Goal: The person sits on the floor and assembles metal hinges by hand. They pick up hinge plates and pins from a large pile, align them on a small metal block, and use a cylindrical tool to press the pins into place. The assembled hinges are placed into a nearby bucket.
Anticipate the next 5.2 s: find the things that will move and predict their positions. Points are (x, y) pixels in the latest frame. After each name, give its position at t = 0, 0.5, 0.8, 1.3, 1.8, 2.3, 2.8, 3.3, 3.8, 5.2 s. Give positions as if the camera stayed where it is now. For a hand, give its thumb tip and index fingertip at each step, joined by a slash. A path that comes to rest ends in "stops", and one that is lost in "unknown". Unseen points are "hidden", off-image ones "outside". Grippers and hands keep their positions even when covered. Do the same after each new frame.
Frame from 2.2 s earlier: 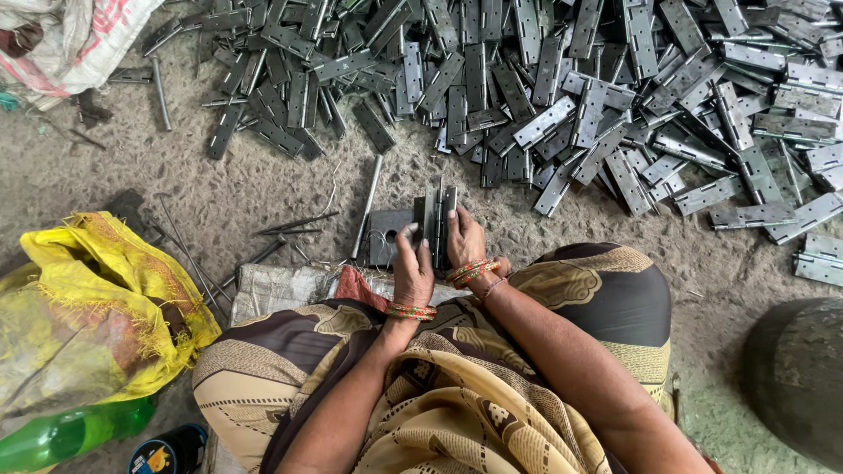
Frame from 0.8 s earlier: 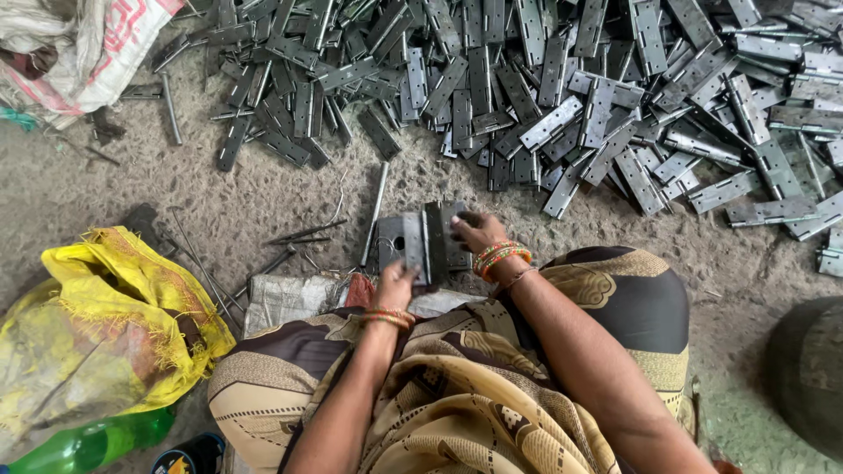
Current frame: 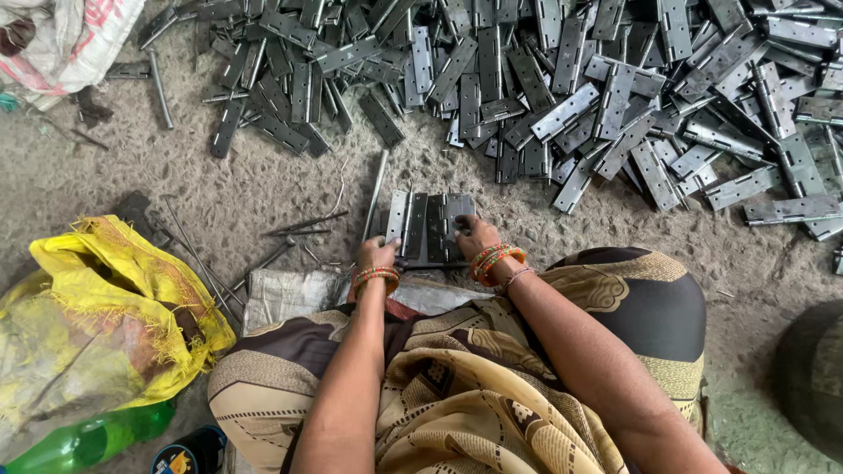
stack of metal hinges: (449, 228) (445, 225) (443, 226) (435, 219) (455, 210) (461, 219) (449, 225) (453, 223) (450, 235) (437, 231)
steel hinge: (406, 224) (389, 209) (390, 221) hidden hidden hidden hidden hidden hidden hidden
steel hinge: (469, 107) (469, 107) (469, 107) (469, 107) (469, 107) (469, 107) (469, 107) (460, 99) (384, 123) (443, 228)
left hand: (398, 239)/(390, 242) (384, 219)/(386, 225) (384, 233)/(380, 243) (417, 239)/(414, 225) (451, 260)/(444, 228) (449, 245)/(439, 231) (443, 143)/(432, 139) (448, 129)/(440, 126) (369, 161)/(367, 158) (416, 240)/(418, 235)
right hand: (454, 232)/(456, 220) (453, 234)/(456, 221) (453, 232)/(458, 218) (449, 225)/(470, 209) (440, 212)/(482, 219) (450, 230)/(475, 224) (448, 232)/(476, 212) (450, 230)/(481, 207) (445, 237)/(475, 196) (424, 224)/(438, 201)

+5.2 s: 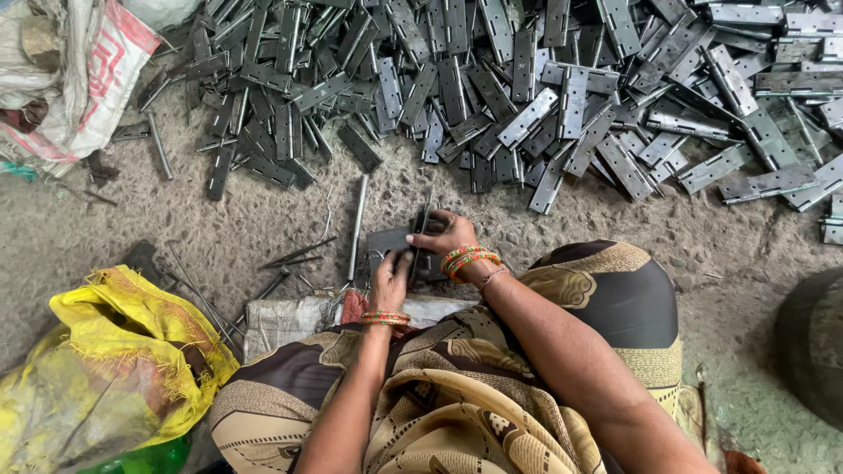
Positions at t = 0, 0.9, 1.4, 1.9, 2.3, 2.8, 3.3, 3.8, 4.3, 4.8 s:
stack of metal hinges: (425, 245) (434, 247) (433, 250) (436, 244) (435, 237) (435, 252) (427, 252) (461, 267) (442, 265) (446, 243)
dark steel hinge: (360, 146) (360, 146) (360, 146) (364, 133) (370, 157) (304, 191) (387, 246) (392, 250) (396, 253) (401, 256)
left hand: (405, 255)/(409, 251) (426, 274)/(410, 250) (378, 192)/(364, 187) (373, 149)/(357, 152) (370, 164)/(372, 166) (327, 199)/(310, 191) (387, 270)/(374, 262) (456, 287)/(436, 266) (426, 272)/(432, 267) (393, 261)/(393, 267)
right hand: (412, 239)/(425, 216) (443, 246)/(458, 222) (443, 225)/(455, 201) (440, 226)/(453, 201) (441, 220)/(449, 199) (446, 231)/(456, 205) (445, 236)/(459, 211) (451, 260)/(451, 248) (445, 264)/(441, 253) (473, 230)/(482, 218)

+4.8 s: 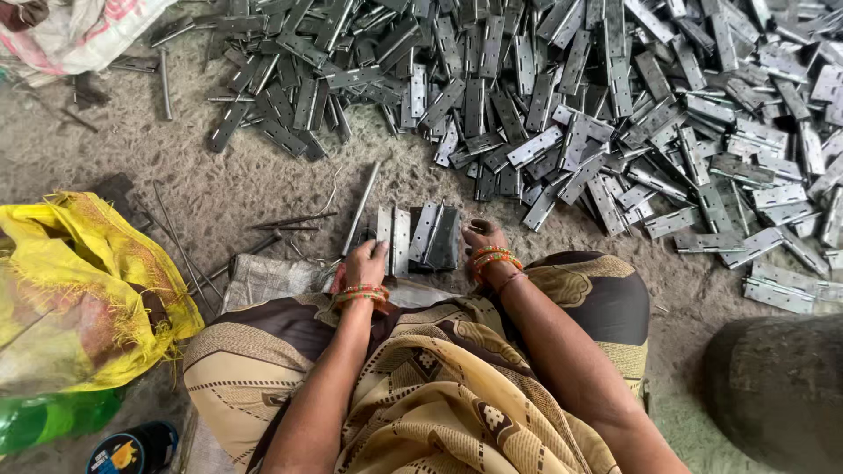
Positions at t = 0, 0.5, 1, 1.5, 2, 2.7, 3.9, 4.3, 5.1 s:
cylindrical steel rod: (361, 208) (361, 208) (361, 208) (361, 208) (361, 208) (361, 208) (361, 208) (361, 208) (356, 240)
stack of metal hinges: (435, 237) (434, 227) (450, 251) (464, 251) (457, 241) (440, 258) (436, 244) (433, 245) (438, 250)
left hand: (384, 243)/(381, 249) (435, 253)/(429, 243) (443, 265)/(419, 253) (449, 273)/(435, 253) (457, 266)/(424, 242) (439, 275)/(417, 243) (386, 251)/(373, 232) (344, 257)/(334, 245) (355, 267)/(350, 266)
right hand: (463, 228)/(472, 220) (446, 228)/(465, 221) (444, 255)/(466, 254) (448, 249)/(473, 261) (443, 252)/(472, 238) (425, 272)/(441, 238) (421, 260)/(424, 236) (417, 263)/(420, 240) (423, 265)/(429, 247)

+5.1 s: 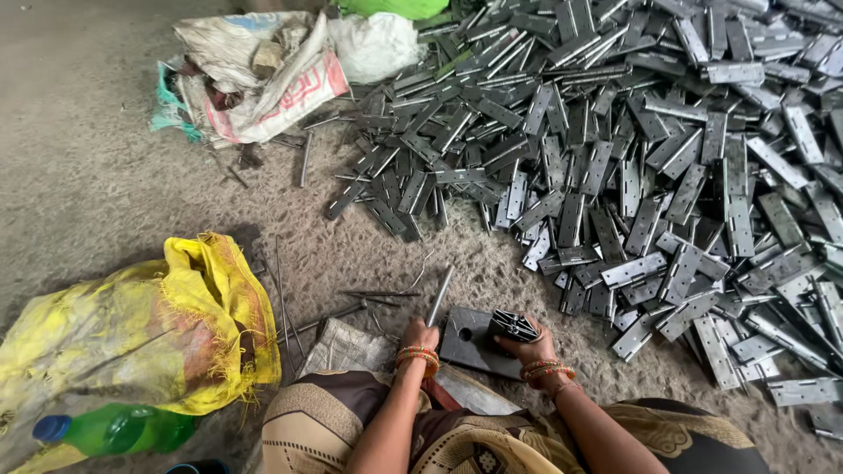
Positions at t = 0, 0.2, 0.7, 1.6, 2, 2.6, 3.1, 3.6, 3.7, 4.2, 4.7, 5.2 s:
cylindrical steel rod: (437, 300) (440, 310) (446, 283) (394, 241) (505, 315) (386, 263) (490, 262) (476, 307) (458, 303) (372, 265) (476, 237) (508, 322)
stack of metal hinges: (514, 327) (514, 321) (498, 314) (492, 314) (496, 318) (489, 317) (494, 319) (496, 318) (493, 315) (494, 317) stops
left hand: (429, 326)/(424, 324) (441, 333)/(429, 342) (438, 316)/(426, 316) (435, 288)/(425, 266) (487, 348)/(480, 340) (460, 315)/(457, 290) (477, 321)/(479, 317) (468, 342)/(462, 340) (452, 339)/(448, 340) (474, 334)/(474, 322) (470, 317)/(469, 307) (495, 354)/(484, 351)
right hand: (497, 338)/(505, 322) (496, 332)/(503, 317) (486, 328)/(496, 316) (483, 325)/(491, 307) (482, 329)/(490, 311) (481, 331)/(489, 315) (486, 332)/(495, 319) (485, 332)/(492, 315) stops

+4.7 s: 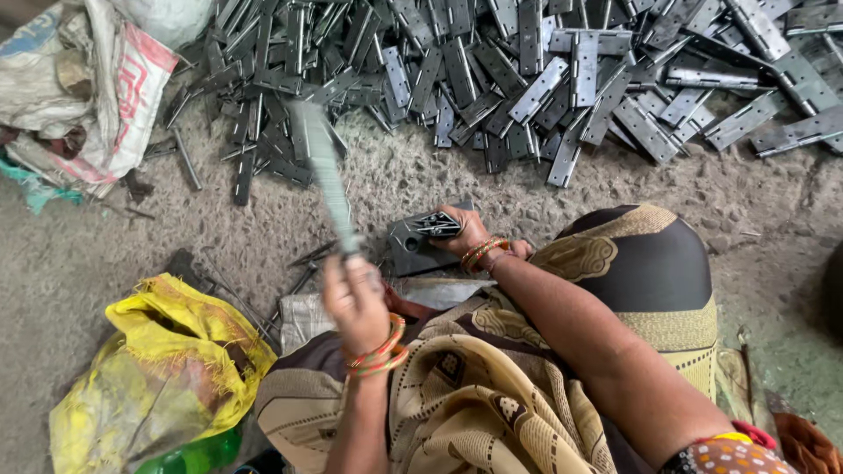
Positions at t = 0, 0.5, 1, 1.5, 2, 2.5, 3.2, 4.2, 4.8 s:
cylindrical steel rod: (327, 182) (436, 237) (156, 297) (375, 223) (394, 228) (227, 212) (198, 220) (369, 229) (377, 229)
left hand: (354, 265)/(357, 253) (434, 269)/(427, 269) (304, 305)/(301, 269) (408, 271)/(409, 265) (431, 263)/(422, 271) (361, 264)/(355, 243) (321, 267)/(323, 250) (410, 266)/(407, 274) (433, 263)/(429, 265)

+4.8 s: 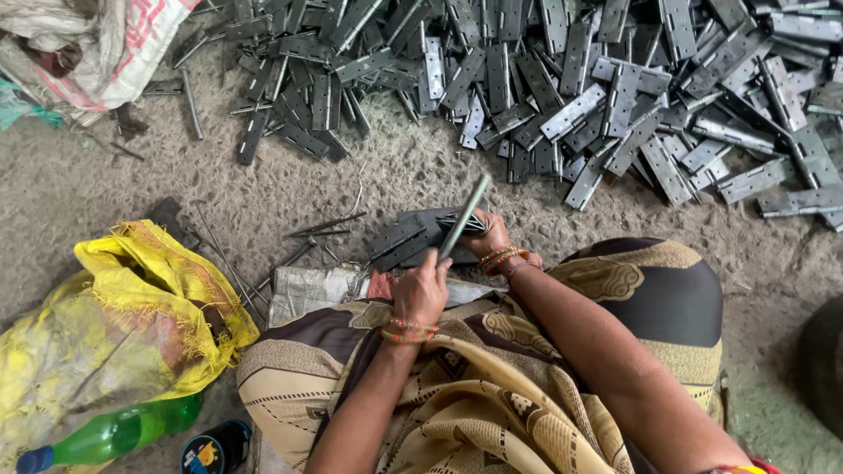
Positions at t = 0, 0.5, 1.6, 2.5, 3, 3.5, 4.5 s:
cylindrical steel rod: (462, 219) (328, 255) (377, 284) (430, 171) stops
stack of metal hinges: (462, 225) (491, 246) hidden outside outside hidden hidden
shiny steel hinge: (399, 244) (399, 244) hidden (422, 225) (424, 219) (459, 195) hidden
left hand: (448, 259)/(442, 260) (378, 244)/(377, 253) (446, 268)/(445, 265) (417, 227)/(404, 215) (428, 209)/(413, 198) (453, 200)/(443, 194) (455, 189)/(462, 194)
right hand: (453, 239)/(454, 222) (476, 257)/(485, 235) (446, 235)/(461, 237) outside outside (573, 294)/(575, 246) outside

